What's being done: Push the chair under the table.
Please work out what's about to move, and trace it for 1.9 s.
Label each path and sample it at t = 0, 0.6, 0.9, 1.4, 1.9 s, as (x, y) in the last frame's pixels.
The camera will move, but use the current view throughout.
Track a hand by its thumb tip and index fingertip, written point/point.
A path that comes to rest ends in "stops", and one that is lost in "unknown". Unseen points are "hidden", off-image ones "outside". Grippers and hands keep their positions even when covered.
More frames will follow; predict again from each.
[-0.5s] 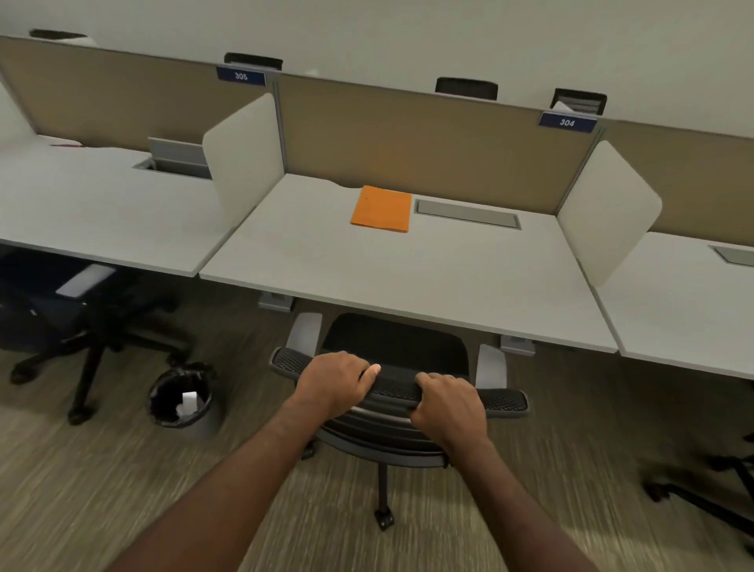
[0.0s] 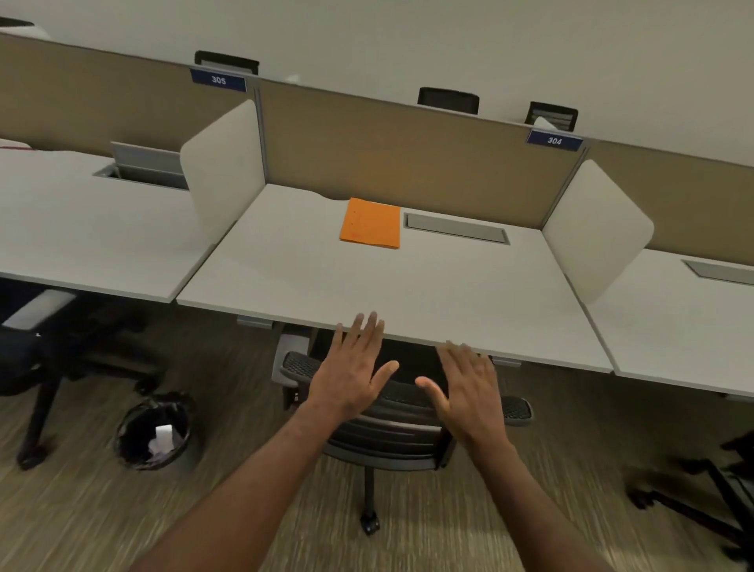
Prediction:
black office chair: (391, 415) (401, 370) (399, 357) (393, 344) (393, 343)
left hand: (392, 361)/(378, 318) (393, 321)/(372, 283) (390, 306)/(371, 270) (387, 296)/(368, 261) (370, 286)/(368, 250)
right hand: (420, 379)/(442, 344) (420, 329)/(454, 292) (415, 312)/(446, 279) (409, 302)/(438, 270) (410, 291)/(434, 259)

